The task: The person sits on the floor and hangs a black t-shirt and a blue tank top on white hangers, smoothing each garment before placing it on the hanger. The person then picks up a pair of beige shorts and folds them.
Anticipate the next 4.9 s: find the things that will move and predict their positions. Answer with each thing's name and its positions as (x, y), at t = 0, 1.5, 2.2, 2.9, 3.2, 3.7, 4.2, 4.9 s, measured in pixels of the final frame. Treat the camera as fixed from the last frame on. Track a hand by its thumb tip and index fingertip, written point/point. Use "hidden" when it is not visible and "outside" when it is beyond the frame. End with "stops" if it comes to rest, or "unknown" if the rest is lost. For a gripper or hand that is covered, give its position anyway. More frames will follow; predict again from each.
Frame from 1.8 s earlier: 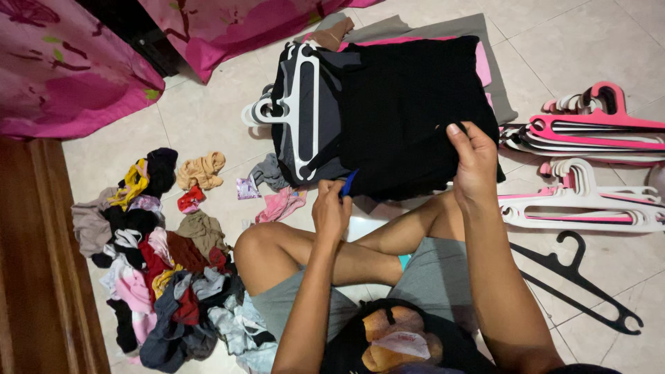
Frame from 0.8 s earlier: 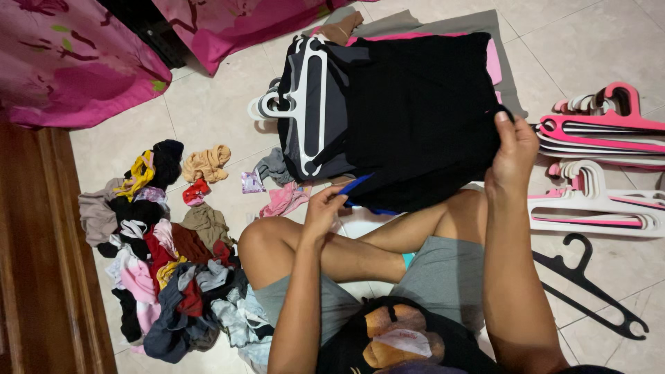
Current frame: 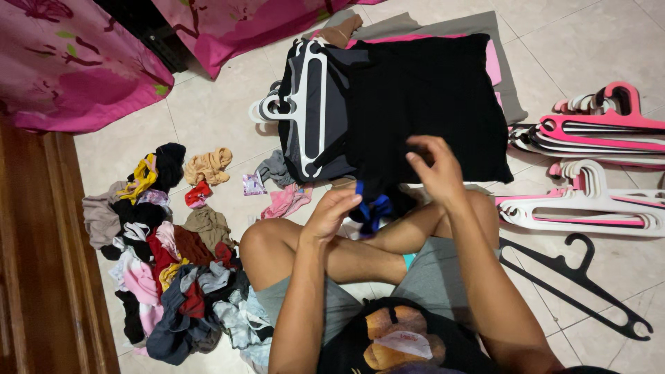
black tank top with blue trim: (382, 203) (388, 199) (379, 186) (391, 195) (388, 193) (360, 187) (359, 185) (378, 200)
left hand: (360, 198)/(372, 199) (371, 180)/(374, 177) (332, 170)/(336, 168) (380, 181)/(381, 175) (382, 177)/(382, 174) (338, 151)/(339, 145) (320, 149)/(324, 144) (386, 186)/(373, 170)
right hand: (410, 157)/(410, 145) (399, 173)/(403, 187) (430, 155)/(422, 161) (391, 170)/(387, 168) (394, 167)/(383, 168) (383, 192)/(384, 178) (389, 186)/(391, 182) (384, 185)/(384, 180)

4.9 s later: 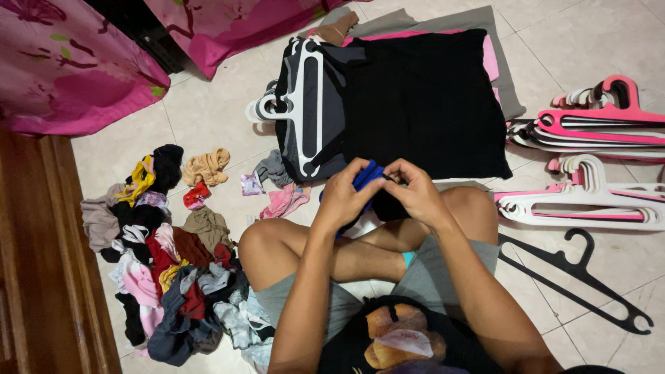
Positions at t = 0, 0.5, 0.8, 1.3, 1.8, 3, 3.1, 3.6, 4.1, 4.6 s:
black tank top with blue trim: (376, 197) (359, 184) (353, 184) (361, 179) (364, 196) (376, 196) (376, 195) (372, 176) (368, 172) (360, 175)
left hand: (384, 184)/(371, 168) (327, 149)/(322, 146) (303, 148)/(298, 146) (311, 155)/(307, 154) (358, 160)/(359, 157) (362, 188)/(356, 174) (367, 198)/(364, 187) (333, 166)/(330, 162) (322, 154)/(325, 145) (309, 151)/(306, 151)
right hand: (382, 183)/(383, 178) (388, 188)/(388, 187) (406, 182)/(403, 178) (418, 166)/(419, 173) (373, 179)/(368, 167) (387, 174)/(387, 173) (390, 171)/(389, 169) (424, 146)/(424, 141) (421, 145)/(421, 134) (412, 161)/(411, 157)

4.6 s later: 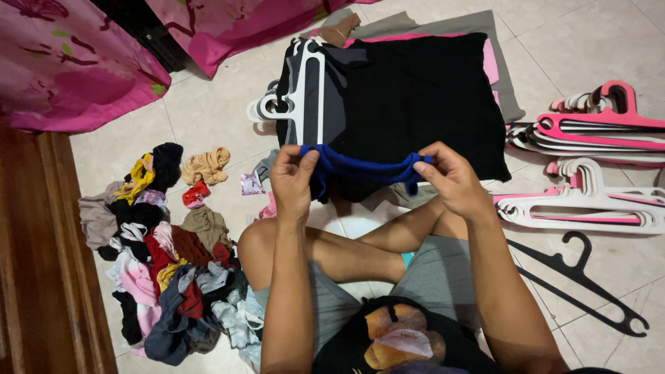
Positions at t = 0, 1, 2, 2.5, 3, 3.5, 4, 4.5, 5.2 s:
black tank top with blue trim: (364, 177) (412, 197) (526, 214) (516, 214) (529, 207) (461, 183) (371, 194) (339, 202) (330, 189)
white plastic hanger: (588, 207) (588, 207) (588, 207) (649, 241) outside (587, 172) (442, 158) (400, 163) (422, 171)
left hand: (313, 151)/(310, 152) (434, 183)/(424, 152) (565, 229)/(571, 203) (550, 239)/(564, 212) (571, 232)/(581, 210) (488, 185)/(474, 172) (383, 190)/(367, 190) (343, 192)/(334, 189) (319, 152)/(316, 152)
right hand: (416, 163)/(415, 160) (443, 176)/(442, 169) (599, 220)/(620, 215) (607, 218)/(620, 213) (634, 209)/(653, 202) (554, 140)/(569, 125) (421, 128)/(426, 110) (383, 136)/(386, 119) (438, 141)/(446, 138)

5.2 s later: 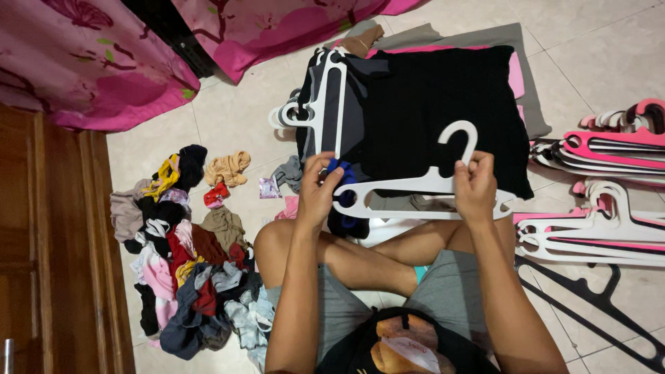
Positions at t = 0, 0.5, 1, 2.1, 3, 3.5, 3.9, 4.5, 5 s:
black tank top with blue trim: (348, 206) (357, 206) (353, 208) (363, 205) (363, 210) (354, 211) (359, 215) (373, 210) (370, 211)
white plastic hanger: (442, 194) (459, 189) (437, 185) (400, 191) (391, 190) (385, 184) (374, 189) (363, 186) (363, 187)
left hand: (339, 169)/(336, 169) (337, 162)/(340, 166) (344, 166)/(343, 157) (369, 175)/(364, 164) (365, 183)/(355, 182) (354, 186)/(347, 180) (337, 193)/(335, 181) (324, 192)/(323, 184) (328, 189)/(327, 177)
right hand: (460, 162)/(468, 160) (479, 161)/(490, 158) (459, 164)/(472, 160) (423, 176)/(435, 172) (407, 178)/(421, 168) (381, 192)/(386, 183) (390, 184)/(385, 187) (470, 156)/(449, 176) (462, 160)/(440, 177)

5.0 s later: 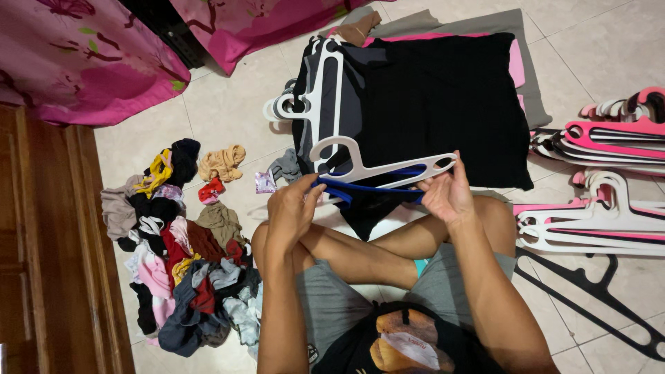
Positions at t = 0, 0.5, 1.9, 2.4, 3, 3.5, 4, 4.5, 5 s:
black tank top with blue trim: (366, 206) (367, 206) (373, 206) (368, 209) (372, 207) (376, 207) (374, 209) (380, 206) (388, 189)
white plastic hanger: (359, 181) (352, 188) (354, 196) (355, 194) (382, 184) (392, 177) (385, 179) (384, 174) (400, 157)
left hand: (322, 185)/(321, 172) (329, 185)/(328, 166) (353, 199)/(351, 188) (356, 195)/(357, 181) (358, 188)/(361, 176) (345, 181)/(340, 161) (344, 180)/(338, 177) (340, 170)/(339, 163) (340, 183)/(326, 163)
right hand: (458, 151)/(437, 169) (450, 154)/(429, 170) (397, 168)/(390, 168) (378, 185)/(373, 166) (389, 175)/(381, 174) (415, 162)/(403, 163) (426, 162)/(418, 146) (414, 171)/(410, 159) (429, 156)/(429, 150)

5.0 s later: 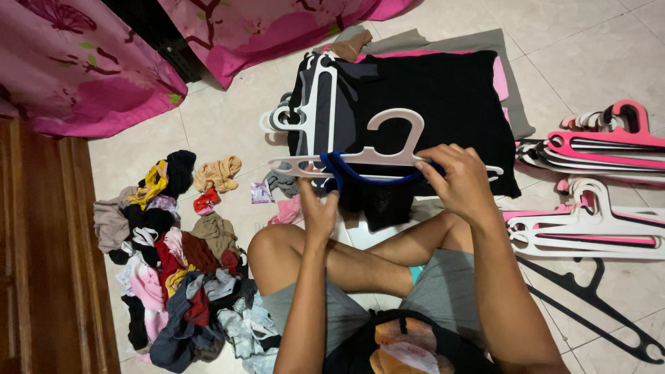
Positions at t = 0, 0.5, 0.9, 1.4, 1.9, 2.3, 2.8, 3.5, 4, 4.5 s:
black tank top with blue trim: (379, 197) (382, 183) (388, 170) (398, 161) (397, 167) (362, 169) (385, 197) (371, 199) (371, 191) (378, 190)
white plastic hanger: (390, 166) (414, 141) (440, 125) (460, 110) (426, 127) (378, 155) (365, 180) (333, 181) (321, 171) (317, 169)
left hand: (333, 192)/(318, 173) (336, 184)/(334, 179) (338, 202)/(339, 199) (323, 195)/(325, 192) (360, 188)/(356, 176) (405, 180)/(390, 161) (358, 200)/(354, 195) (322, 189)/(321, 181) (309, 185)/(305, 179) (310, 178)/(305, 170)
right hand: (417, 165)/(417, 159) (442, 145)/(446, 138) (465, 132)/(471, 126) (491, 126)/(498, 120) (453, 140)/(461, 136) (401, 175)/(404, 165) (403, 189)/(397, 187) (401, 193)/(398, 189) (426, 190)/(430, 182) (431, 175)/(429, 170)

